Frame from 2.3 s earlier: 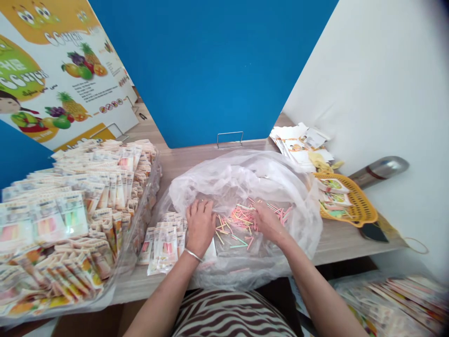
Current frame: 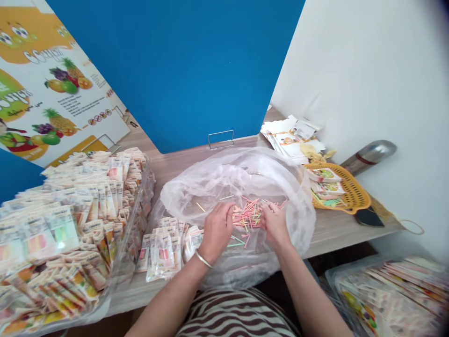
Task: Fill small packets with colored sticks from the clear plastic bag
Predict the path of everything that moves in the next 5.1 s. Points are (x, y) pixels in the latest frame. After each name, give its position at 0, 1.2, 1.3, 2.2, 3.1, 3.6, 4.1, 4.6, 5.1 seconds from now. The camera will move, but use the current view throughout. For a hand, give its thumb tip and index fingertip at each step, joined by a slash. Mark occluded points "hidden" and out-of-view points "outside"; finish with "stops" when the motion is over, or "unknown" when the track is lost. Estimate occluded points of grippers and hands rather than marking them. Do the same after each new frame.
small printed packet: (195, 242) (195, 242) (195, 242) (195, 242) (195, 242) (199, 246) (210, 240) (217, 242) (217, 242)
bunch of colored sticks: (267, 210) (250, 212) (252, 213) (250, 220) (241, 228) (214, 233) (225, 235) (238, 226) (220, 236)
left hand: (232, 208)/(237, 204) (251, 217)/(251, 220) (248, 214)/(248, 213) (250, 226)/(254, 224) (241, 228)/(246, 224) (215, 265)/(216, 266) (210, 246)/(204, 230) (221, 244)/(211, 252) (222, 242)/(224, 245)
right hand: (260, 201)/(260, 208) (249, 201)/(251, 210) (254, 199)/(253, 210) (254, 215)/(242, 198) (232, 224)/(227, 227) (209, 236)/(209, 229) (222, 236)/(218, 238) (234, 215)/(225, 223) (217, 219)/(205, 230)

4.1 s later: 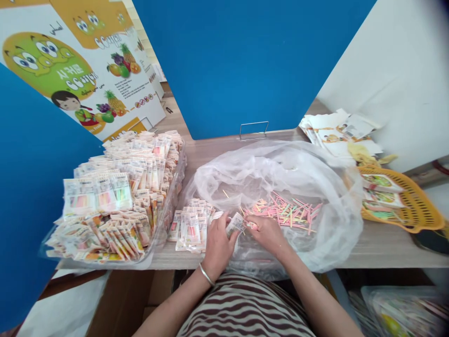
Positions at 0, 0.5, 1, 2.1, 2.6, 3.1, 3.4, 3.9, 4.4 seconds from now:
large clear plastic bag: (275, 201) (275, 201) (275, 201) (275, 201) (275, 201) (267, 198) (272, 195) (283, 197) (281, 200)
small printed packet: (236, 225) (245, 228) (248, 228) (190, 238) (192, 226) stops
bunch of colored sticks: (250, 224) (269, 216) (250, 222) hidden hidden hidden hidden hidden hidden
left hand: (236, 231)/(231, 214) (248, 231)/(237, 236) (251, 229)/(251, 232) (175, 235)/(178, 232) (191, 233)/(187, 220) (242, 235)/(250, 229) (295, 247)/(298, 241) (292, 252)/(297, 256) (296, 270)/(295, 265)
right hand: (248, 224)/(243, 225) (267, 205)/(255, 212) (251, 205)/(235, 214) (200, 241)/(203, 229) (203, 228)/(205, 220) (313, 222)/(311, 218) (329, 211)/(335, 208) (343, 199)/(338, 199) (292, 213)/(294, 207)

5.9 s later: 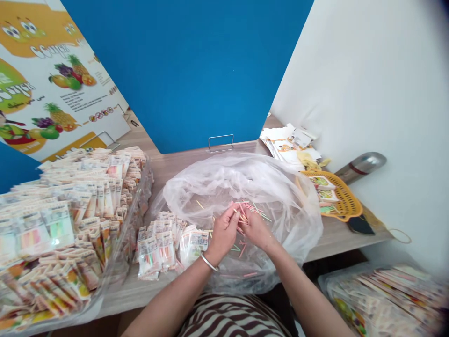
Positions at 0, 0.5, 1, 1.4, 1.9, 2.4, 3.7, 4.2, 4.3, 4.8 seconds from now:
small printed packet: (196, 246) (196, 246) (196, 246) (196, 246) (196, 246) (196, 246) (196, 246) (196, 244) (194, 245) (207, 254)
bunch of colored sticks: (242, 214) (246, 214) (244, 214) (241, 214) (238, 216) (244, 213) (247, 224) (231, 231) (229, 234) (225, 238)
left hand: (241, 211)/(246, 205) (232, 212)/(242, 211) (227, 211)/(238, 209) (237, 214)/(242, 212) (247, 221)/(244, 229) (243, 219)/(241, 229) (242, 235)/(247, 233) (203, 250)/(204, 249) (202, 249)/(204, 246) (204, 246)/(203, 240)
right hand: (236, 219)/(232, 218) (236, 212)/(238, 225) (241, 209)/(233, 209) (252, 209)/(249, 208) (247, 213)/(242, 207) (244, 205)/(237, 210) (239, 218)/(231, 220) (223, 227)/(219, 231) (217, 229)/(217, 237) (211, 243)/(221, 251)

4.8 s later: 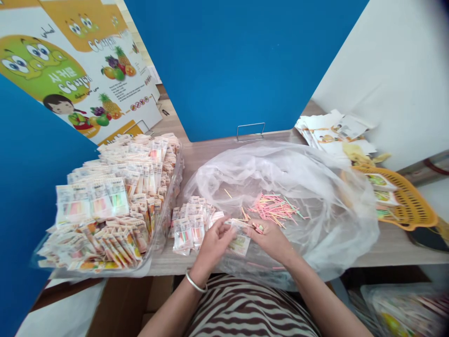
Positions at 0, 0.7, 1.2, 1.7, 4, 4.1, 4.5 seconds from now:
small printed packet: (239, 239) (242, 235) (240, 228) (204, 233) (199, 232) stops
bunch of colored sticks: (257, 226) (250, 225) (245, 226) hidden hidden hidden hidden
left hand: (236, 230)/(233, 225) (247, 235)/(241, 238) (234, 222)/(239, 229) (199, 232)/(208, 230) (205, 222)/(204, 212) (210, 219)/(211, 210) (253, 207)/(268, 211)
right hand: (242, 229)/(252, 238) (252, 204)/(235, 210) (238, 225)/(232, 215) (262, 224)/(258, 226) (276, 200)/(275, 205) (279, 197)/(280, 203) (271, 205)/(272, 219)

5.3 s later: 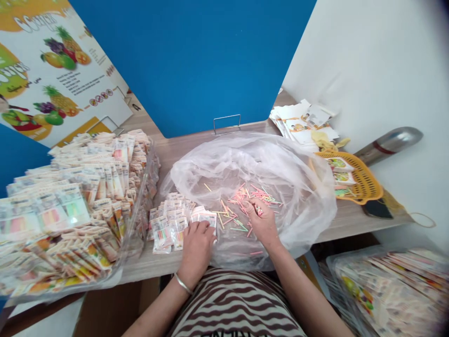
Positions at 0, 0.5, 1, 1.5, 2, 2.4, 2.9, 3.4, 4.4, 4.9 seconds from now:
small printed packet: (207, 221) (208, 225) (212, 220) (218, 236) (220, 232) (218, 232) (219, 232) (218, 228) (210, 223) (170, 233)
bunch of colored sticks: (257, 209) (229, 224) (236, 219) (235, 229) (235, 211) (236, 213) (235, 215) (233, 216) (215, 220) hidden
left hand: (213, 233)/(215, 232) (208, 234)/(213, 229) (211, 234)/(220, 232) (217, 229)/(209, 241) (221, 228)/(213, 233) (219, 228)/(214, 232) (224, 229)/(217, 228) (216, 222)/(215, 227) (207, 217)/(211, 223) (168, 228)/(172, 228)
right hand: (245, 203)/(241, 205) (231, 228)/(226, 222) (232, 210)/(232, 219) (223, 229)/(236, 238) (238, 191)/(227, 194) (239, 197)/(234, 202) unknown

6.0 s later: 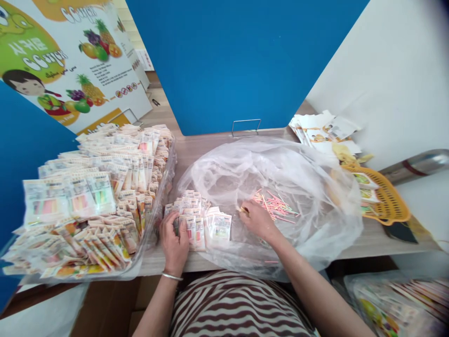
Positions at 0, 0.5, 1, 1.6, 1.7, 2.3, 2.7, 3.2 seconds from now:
bunch of colored sticks: (242, 210) (246, 209) (266, 209) (268, 221) (259, 226) (288, 228) (282, 253) (292, 230)
left hand: (183, 222)/(178, 213) (209, 221)/(210, 210) (229, 218)/(233, 218) (238, 230)/(242, 235) (237, 230)/(240, 235) (239, 234)/(249, 233) (259, 266)/(264, 247) (252, 253)/(250, 249)
right hand: (243, 212)/(243, 214) (250, 212)/(241, 209) (267, 208)/(264, 213) (267, 222)/(262, 223) (262, 231)/(259, 229) (287, 218)/(282, 220) (276, 254)/(278, 262) (282, 232)/(284, 243)

